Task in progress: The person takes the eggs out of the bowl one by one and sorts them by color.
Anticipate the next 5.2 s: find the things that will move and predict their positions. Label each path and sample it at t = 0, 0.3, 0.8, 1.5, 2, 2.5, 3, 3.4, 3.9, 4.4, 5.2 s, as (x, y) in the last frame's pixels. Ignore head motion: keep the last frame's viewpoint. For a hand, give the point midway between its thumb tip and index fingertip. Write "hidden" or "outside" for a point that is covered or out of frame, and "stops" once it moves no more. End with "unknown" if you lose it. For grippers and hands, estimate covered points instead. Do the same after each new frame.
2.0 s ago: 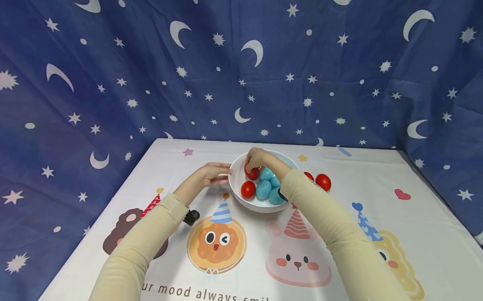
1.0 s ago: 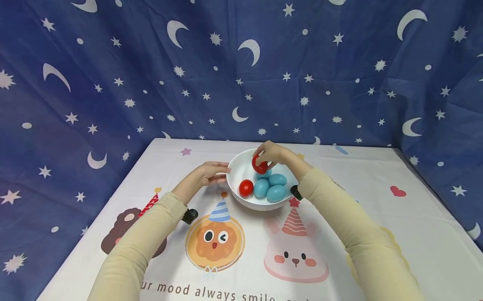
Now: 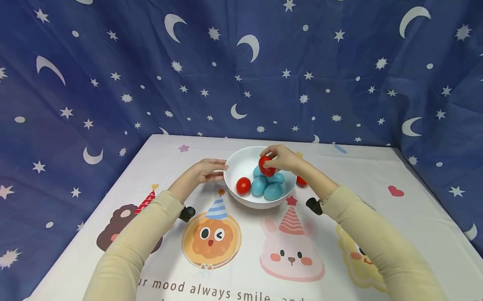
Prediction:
red egg: (267, 166) (275, 167) (288, 168) (318, 172) (331, 176) (342, 176) (338, 180) stops
right hand: (262, 161) (270, 161) (284, 163) (313, 167) (326, 170) (338, 170) (333, 175) (332, 176) (332, 176) (331, 174) (335, 171)

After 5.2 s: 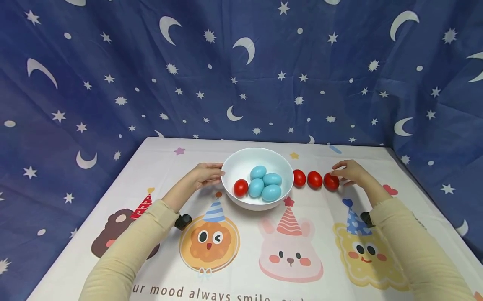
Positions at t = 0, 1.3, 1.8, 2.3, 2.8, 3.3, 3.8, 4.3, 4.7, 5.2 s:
red egg: (241, 188) (241, 188) (241, 188) (241, 188) (241, 188) (241, 188) (241, 189) (242, 193) (244, 195) (247, 196)
right hand: (331, 171) (303, 164) (281, 167) (261, 173) (244, 178) (238, 178) (236, 181) (236, 189) (236, 194) (239, 195)

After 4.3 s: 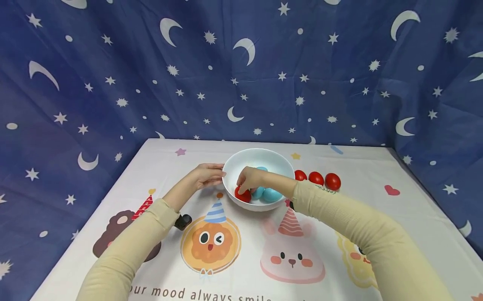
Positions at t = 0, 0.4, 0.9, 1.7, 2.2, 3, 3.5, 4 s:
red egg: (243, 194) (245, 196) (248, 197) (248, 195) (249, 194) (251, 191) (251, 189) (250, 185)
right hand: (237, 189) (237, 195) (240, 196) (241, 193) (243, 190) (245, 186) (246, 182) (246, 177)

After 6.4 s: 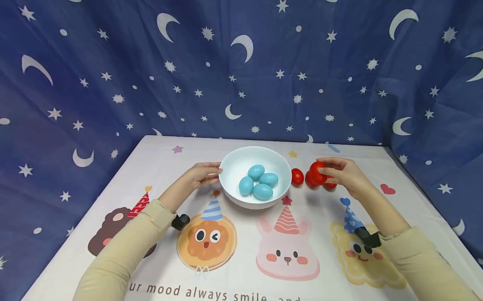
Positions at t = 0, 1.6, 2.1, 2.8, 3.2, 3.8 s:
red egg: (318, 173) (348, 179) (348, 182) stops
right hand: (316, 164) (345, 173) (344, 176) (344, 176) (343, 177) (339, 176)

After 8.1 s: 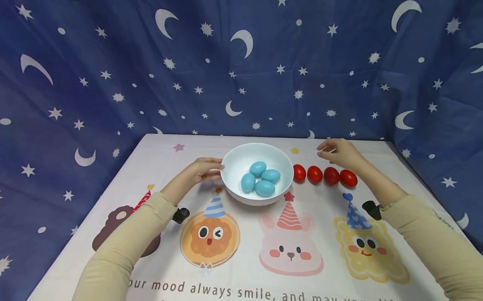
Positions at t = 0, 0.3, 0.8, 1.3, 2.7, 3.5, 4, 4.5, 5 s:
light blue egg: (265, 188) (265, 188) (265, 188) (265, 188) (261, 192) (261, 189) (265, 184) (266, 181) (273, 179)
right hand: (316, 153) (299, 158) (279, 167) (264, 174) (256, 192) (255, 188) (260, 182) (261, 176) (269, 175)

